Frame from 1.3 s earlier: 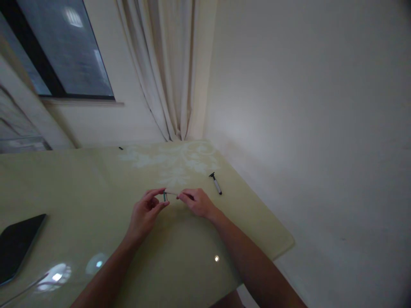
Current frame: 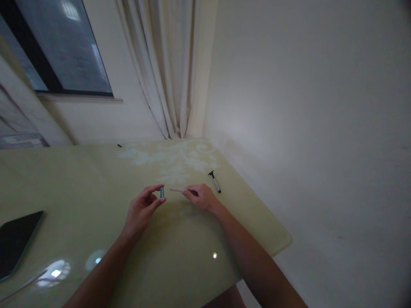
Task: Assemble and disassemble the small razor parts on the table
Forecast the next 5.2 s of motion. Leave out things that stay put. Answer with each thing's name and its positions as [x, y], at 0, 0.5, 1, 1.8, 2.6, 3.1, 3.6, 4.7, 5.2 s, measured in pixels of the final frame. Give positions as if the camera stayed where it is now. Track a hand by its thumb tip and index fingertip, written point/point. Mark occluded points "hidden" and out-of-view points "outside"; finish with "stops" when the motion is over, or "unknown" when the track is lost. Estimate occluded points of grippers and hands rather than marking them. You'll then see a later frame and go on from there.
white toothbrush with dark bristles: [184, 191] [178, 199] [186, 189] [180, 192] [180, 191] [177, 199] [220, 169] [224, 180] [228, 183]
small razor blade cartridge: [162, 193] [163, 193] [165, 194] [166, 194] [164, 193] [163, 191] [189, 194] [204, 183] [169, 192]
left hand: [166, 197]/[163, 186] [167, 198]/[164, 187] [169, 198]/[166, 188] [169, 198]/[166, 188] [168, 197]/[165, 187] [166, 197]/[162, 186] [190, 198]/[188, 188] [205, 186]/[202, 179] [171, 195]/[169, 190]
right hand: [180, 193]/[183, 201] [179, 196]/[181, 203] [183, 191]/[188, 199] [181, 191]/[186, 200] [180, 192]/[184, 200] [178, 195]/[180, 201] [220, 172]/[216, 172] [224, 177]/[222, 175] [213, 177]/[214, 176]

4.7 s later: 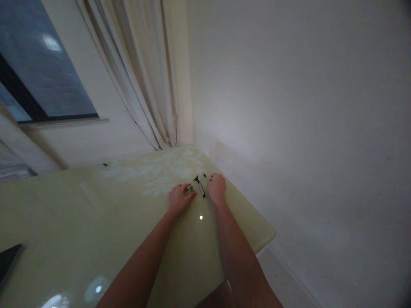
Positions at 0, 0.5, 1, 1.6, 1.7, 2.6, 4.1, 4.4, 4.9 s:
white toothbrush with dark bristles: [211, 183] [214, 186] [214, 186] [214, 186] [214, 186] [212, 183] [149, 203] stops
silver and black razor handle: [201, 188] [201, 185] [201, 185] [177, 193] [162, 196] [143, 205] [142, 202] [167, 207] [165, 218]
small razor blade cartridge: [191, 189] [155, 203] [136, 212] [134, 211] [133, 210] [127, 208] [119, 214] stops
small razor blade cartridge: [196, 178] [196, 178] [196, 179] [169, 187] [154, 191] [137, 194] [137, 185] [157, 190] [148, 213]
left hand: [194, 192]/[190, 185] [158, 206]/[156, 201] [140, 213]/[140, 207] [134, 214]/[134, 209] [133, 213]/[134, 207] [129, 210]/[129, 206] [144, 211]/[142, 221] [157, 215]/[159, 222] [152, 217]/[154, 206]
right hand: [212, 180]/[210, 178] [201, 181]/[202, 181] [202, 185]/[203, 184] [176, 194]/[176, 193] [161, 198]/[162, 198] [210, 183]/[209, 180] [165, 192]/[164, 202] [161, 198]/[159, 207] [158, 214]/[156, 229]

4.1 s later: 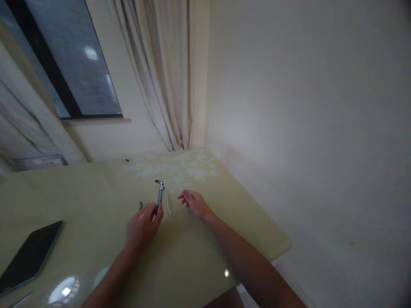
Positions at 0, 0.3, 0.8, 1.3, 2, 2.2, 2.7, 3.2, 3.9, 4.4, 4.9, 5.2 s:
silver and black razor handle: [160, 198] [183, 205] [182, 215] [182, 215] [217, 184] [217, 184] [208, 188] [188, 202] [185, 211] [186, 203] [184, 207] [184, 209]
small razor blade cartridge: [141, 205] [141, 205] [141, 205] [141, 205] [141, 205] [141, 205] [141, 205] [165, 204] [172, 211] [169, 205] stops
small razor blade cartridge: [158, 181] [177, 187] [169, 207] [167, 207] [204, 188] stops
left hand: [161, 206]/[159, 216] [174, 211]/[174, 218] [170, 212]/[171, 202] [168, 214]/[167, 203] [208, 193]/[205, 188] [208, 195]/[205, 188] [144, 207]/[139, 198] [166, 210]/[165, 198] [175, 212]/[178, 211] [168, 211]/[172, 199] stops
right hand: [182, 191]/[179, 200] [179, 195]/[176, 204] [176, 210]/[173, 223] [175, 208]/[179, 223] [222, 170]/[214, 180] [222, 170]/[214, 181] [209, 174]/[202, 186] [176, 204]/[178, 207] [173, 216]/[176, 212] [180, 204]/[178, 205] [177, 209]/[176, 209] [177, 210]/[176, 210]

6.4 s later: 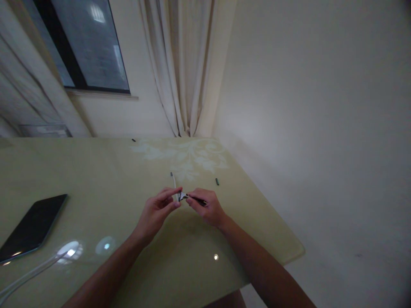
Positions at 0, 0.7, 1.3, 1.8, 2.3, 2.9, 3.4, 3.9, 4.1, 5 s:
white toothbrush with dark bristles: [175, 186] [175, 186] [175, 186] [175, 186] [173, 188] [210, 175] [238, 171] [238, 181] stops
silver and black razor handle: [195, 198] [194, 197] [194, 198] [229, 174] [228, 180] [227, 185] [227, 185] [227, 185] [227, 185] [187, 184]
small razor blade cartridge: [179, 197] [179, 196] [178, 195] [221, 165] [222, 173] [221, 174] [221, 174] [221, 174] [221, 174] [182, 176]
small razor blade cartridge: [217, 181] [217, 181] [217, 181] [217, 181] [217, 181] [217, 181] [217, 181] [217, 181] [217, 182] [155, 188]
left hand: [181, 201]/[182, 189] [180, 201]/[180, 189] [181, 199]/[180, 190] [181, 206]/[182, 196] [176, 201]/[167, 206] [199, 193]/[195, 201] [217, 185]/[212, 176] [216, 185]/[212, 178] [215, 184]/[212, 179] [155, 189]/[155, 185]
right hand: [186, 201]/[184, 200] [185, 198]/[183, 199] [185, 199]/[181, 197] [223, 172]/[221, 174] [225, 178]/[224, 180] [201, 175]/[196, 181] [233, 172]/[229, 174] [235, 180]/[234, 180] [232, 174]/[231, 174] [187, 184]/[185, 181]

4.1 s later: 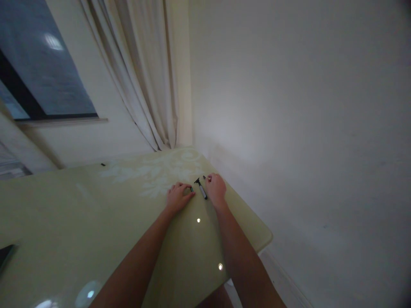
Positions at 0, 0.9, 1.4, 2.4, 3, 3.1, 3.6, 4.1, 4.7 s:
white toothbrush with dark bristles: [208, 182] [208, 182] [208, 182] [144, 205] stops
silver and black razor handle: [202, 191] [164, 198] [145, 206] [137, 211] [159, 212] [160, 212] [158, 219] [162, 223] [198, 186]
small razor blade cartridge: [196, 181] [158, 191] [138, 196] [129, 201] [156, 193] [153, 194] [140, 212] [138, 215] [185, 194]
small razor blade cartridge: [191, 189] [127, 211] [119, 213] [116, 215] stops
left hand: [193, 192]/[190, 187] [129, 211]/[130, 207] [122, 214]/[120, 209] [141, 216]/[134, 228] [156, 222]/[150, 232] [153, 219]/[147, 232] [146, 219]/[149, 204] [144, 221]/[148, 207] [187, 200]/[187, 191]
right hand: [208, 178]/[208, 178] [164, 198]/[162, 196] [163, 192]/[164, 190] [149, 208]/[151, 199] [154, 201]/[152, 207] [152, 204]/[151, 208] [146, 216]/[152, 225] [149, 215]/[149, 229] [199, 171]/[193, 180]

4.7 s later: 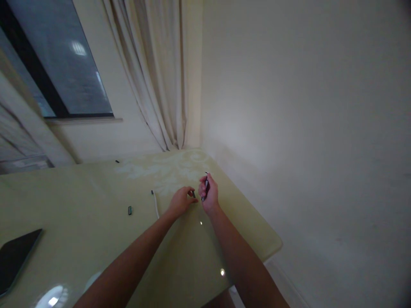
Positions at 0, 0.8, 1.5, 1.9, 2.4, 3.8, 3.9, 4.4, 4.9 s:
silver and black razor handle: [206, 187] [195, 196] [182, 206] [176, 206] [176, 205] [180, 214] [181, 212] [176, 211] [172, 218]
small razor blade cartridge: [130, 210] [130, 210] [139, 203] [154, 211] [158, 210] [164, 212] [165, 210] [163, 215] [158, 208]
right hand: [208, 173]/[202, 181] [193, 180]/[188, 190] [174, 196]/[171, 207] [160, 213]/[165, 214] [160, 214]/[165, 213] [167, 207]/[167, 213] [167, 206]/[168, 212] [162, 211]/[162, 217] [163, 210]/[163, 219]

